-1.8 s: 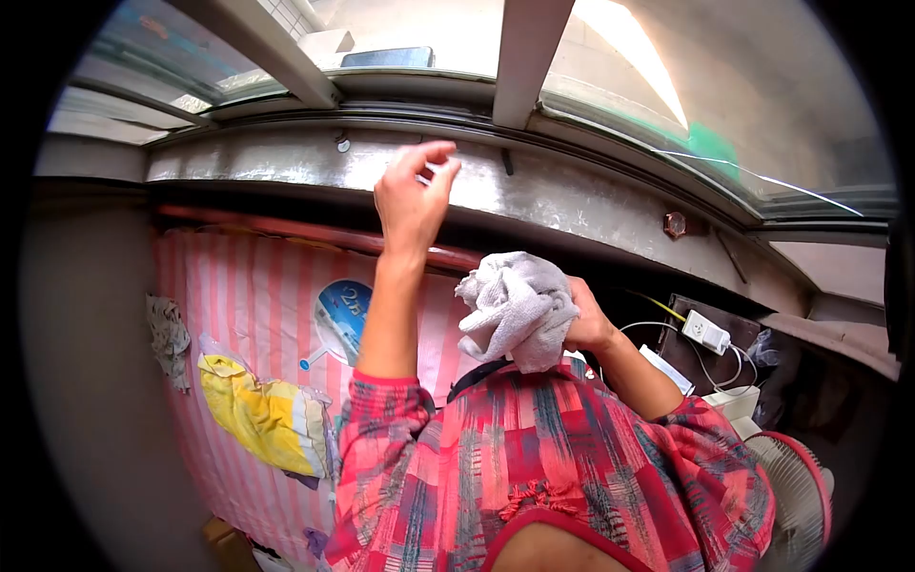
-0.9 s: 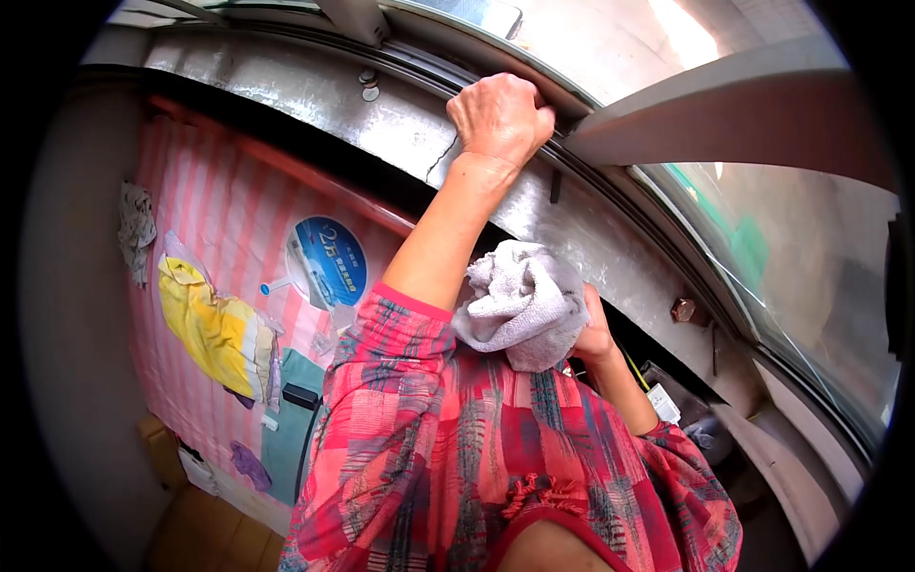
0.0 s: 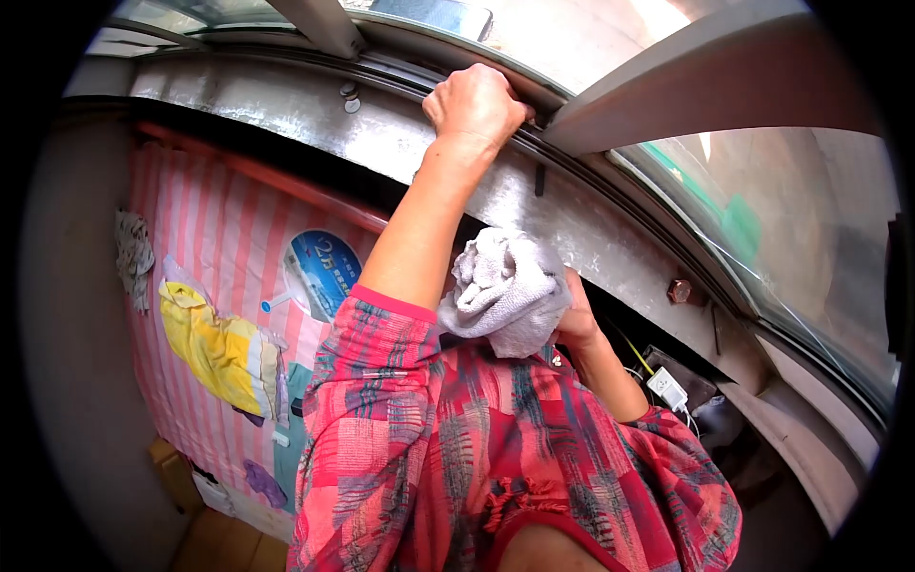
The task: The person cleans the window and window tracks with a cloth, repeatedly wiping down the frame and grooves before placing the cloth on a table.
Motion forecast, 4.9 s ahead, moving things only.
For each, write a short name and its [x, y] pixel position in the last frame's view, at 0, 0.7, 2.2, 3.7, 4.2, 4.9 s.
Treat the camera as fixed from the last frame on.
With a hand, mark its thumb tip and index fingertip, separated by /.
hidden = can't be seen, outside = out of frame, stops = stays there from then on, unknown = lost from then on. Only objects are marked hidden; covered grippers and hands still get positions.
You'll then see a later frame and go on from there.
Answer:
light grey cloth: [508, 290] [507, 295] [523, 419] [526, 407] [524, 429] [507, 406]
left hand: [525, 107]/[506, 99] [523, 99]/[508, 95] [542, 292]/[536, 294] [527, 280]/[523, 273] [550, 324]/[546, 296] [493, 277]/[495, 250]
right hand: [538, 310]/[514, 264] [541, 316]/[514, 270] [530, 438]/[525, 409] [535, 429]/[530, 395] [539, 448]/[534, 414] [518, 427]/[516, 379]

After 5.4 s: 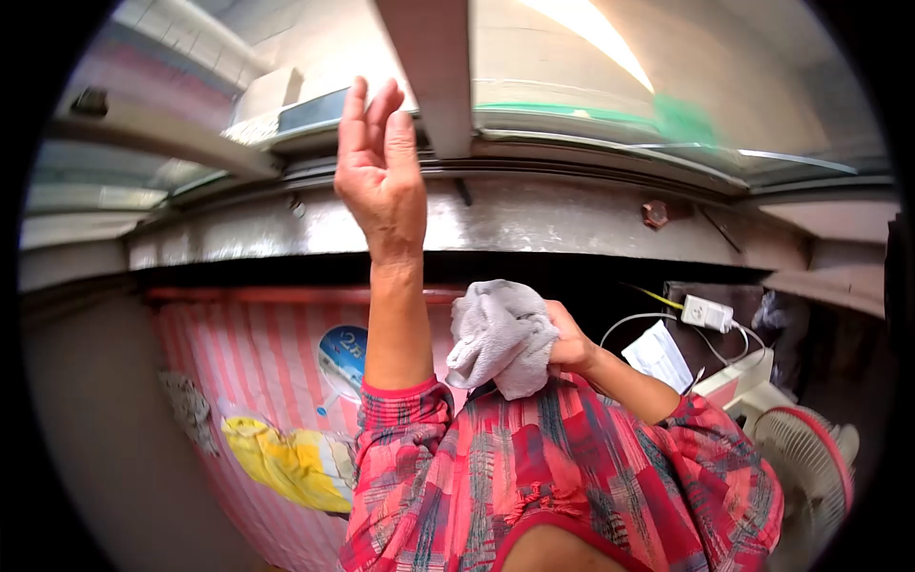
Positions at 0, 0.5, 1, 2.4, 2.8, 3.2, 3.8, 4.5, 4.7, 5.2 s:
light grey cloth: [502, 337] [546, 375] [576, 363] [541, 343] [528, 460] [568, 435] [623, 420] [666, 344] [680, 306] [640, 299]
sliding glass window panel with grey frame: [615, 79] [680, 107] [783, 137] [764, 152] stops
left hand: [399, 111]/[364, 82] [532, 128]/[490, 64] [646, 182]/[641, 129] [417, 137]/[397, 139] [503, 277]/[501, 273] [552, 303]/[545, 304] [562, 304]/[550, 310] [575, 308]/[559, 304] [568, 309]/[563, 284] [421, 171]/[407, 163]
right hand: [531, 353]/[493, 318] [570, 394]/[539, 357] [602, 379]/[571, 345] [570, 358]/[529, 323] [555, 469]/[523, 443] [583, 453]/[563, 421] [636, 439]/[623, 408] [694, 387]/[692, 329] [710, 358]/[707, 299] [683, 335]/[665, 274]

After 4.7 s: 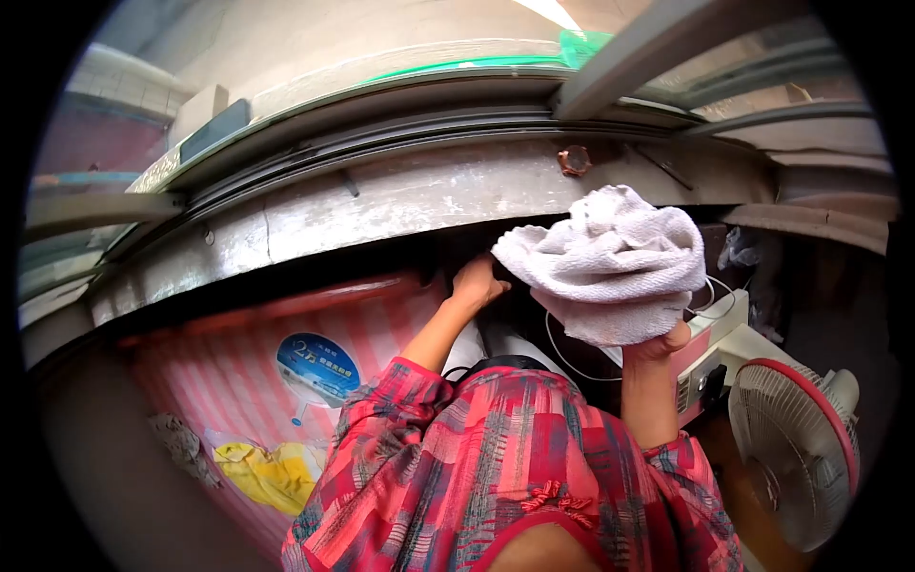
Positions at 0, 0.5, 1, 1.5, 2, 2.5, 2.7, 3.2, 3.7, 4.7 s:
light grey cloth: [612, 266] [559, 265] [570, 274] [579, 278] [608, 311] [616, 402] [597, 422] [596, 415] [607, 376] [648, 391]
left hand: [505, 279]/[496, 253] [286, 176]/[274, 171] [309, 154]/[266, 162] [302, 157]/[273, 158] [324, 172]/[326, 181] [502, 286]/[495, 291] [489, 274]/[488, 276] [474, 264]/[475, 263] [488, 274]/[478, 262] [561, 386]/[585, 365]
right hand: [659, 324]/[645, 253] [615, 303]/[589, 229] [617, 304]/[589, 245] [631, 308]/[602, 246] [642, 342]/[627, 280] [631, 423]/[639, 390] [614, 433]/[625, 406] [601, 421]/[616, 394] [633, 403]/[633, 347] [710, 402]/[722, 371]

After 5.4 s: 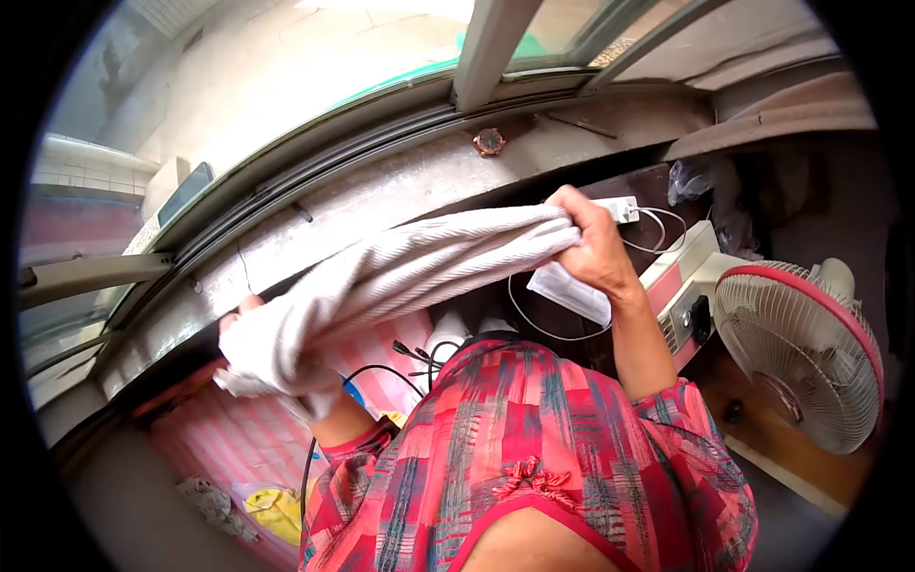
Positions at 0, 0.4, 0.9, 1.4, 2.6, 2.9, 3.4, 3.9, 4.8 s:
light grey cloth: [400, 272] [502, 229] [461, 223] [383, 255] [271, 248] [227, 280] [239, 291] [266, 275] [325, 213]
left hand: [274, 340]/[265, 320] [368, 365]/[388, 327] [420, 276]/[432, 242] [346, 350]/[357, 300] [268, 321]/[234, 275] [243, 343]/[208, 307] [243, 352]/[210, 317] [273, 340]/[243, 305] [277, 267]/[255, 238]
right hand: [555, 239]/[544, 222] [608, 125]/[602, 111] [508, 115]/[513, 102] [390, 163]/[383, 152] [311, 191]/[303, 154] [254, 229]/[217, 214] [266, 211]/[230, 205] [294, 188]/[269, 179] [418, 126]/[401, 124]

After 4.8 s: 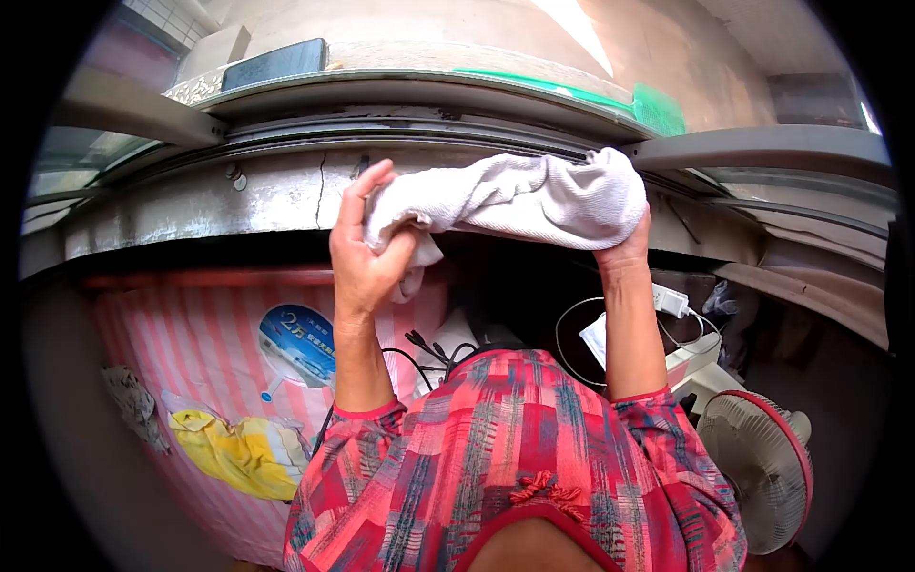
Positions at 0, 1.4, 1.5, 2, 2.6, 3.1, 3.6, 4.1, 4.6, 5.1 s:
light grey cloth: [493, 197] [400, 156] [406, 140] [396, 154] [429, 168] [428, 163] [385, 226] [384, 235] [457, 156] [510, 145]
left hand: [405, 227]/[393, 175] [378, 183]/[372, 159] [454, 167]/[439, 145] [466, 159]/[445, 115] [447, 150]/[437, 108] [428, 130]/[428, 108] [382, 202]/[370, 146] [358, 222]/[338, 201] [414, 133]/[408, 130] [488, 122]/[458, 101]
right hand: [618, 171]/[599, 154] [492, 131]/[499, 104] [492, 135]/[488, 112] [481, 146]/[491, 131] [476, 141]/[474, 124] [452, 134]/[435, 117] [416, 210]/[384, 185] [445, 246]/[447, 215] [556, 132]/[536, 115] [581, 135]/[609, 126]

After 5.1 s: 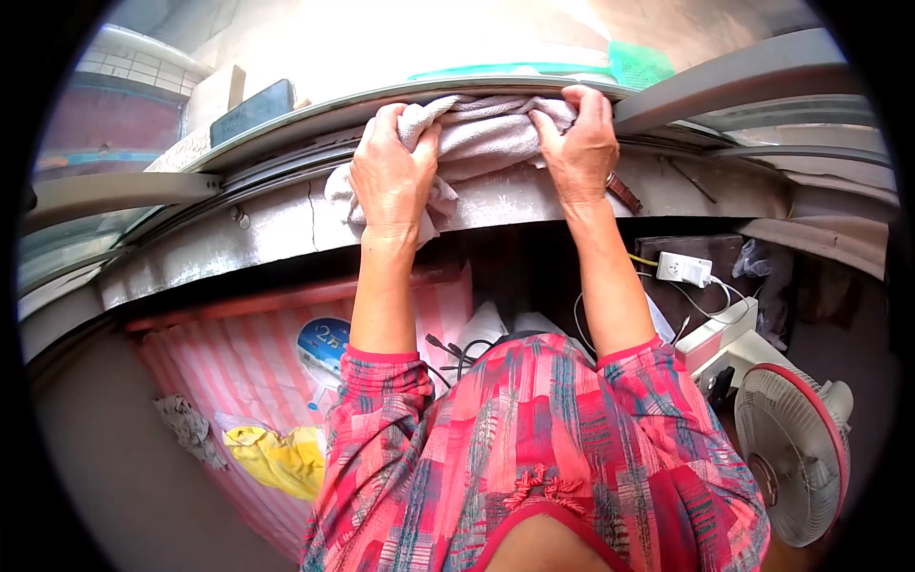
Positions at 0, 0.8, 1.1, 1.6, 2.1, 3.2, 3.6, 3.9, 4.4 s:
light grey cloth: [465, 140] [491, 144] [456, 145] [257, 187] [259, 182] [281, 193] [322, 200] [362, 207] [372, 176]
left hand: [435, 124]/[403, 111] [460, 138]/[470, 125] [431, 137]/[423, 124] [220, 183]/[202, 178] [237, 181]/[219, 173] [272, 172]/[272, 149] [312, 176]/[299, 151] [361, 230]/[341, 174] [280, 290]/[262, 248]
right hand: [541, 112]/[568, 95] [536, 154]/[557, 122] [501, 152]/[509, 125] [310, 180]/[310, 156] [315, 178]/[309, 156] [283, 178]/[282, 162] [310, 182]/[319, 130] [372, 179]/[365, 137] [531, 84]/[540, 52]

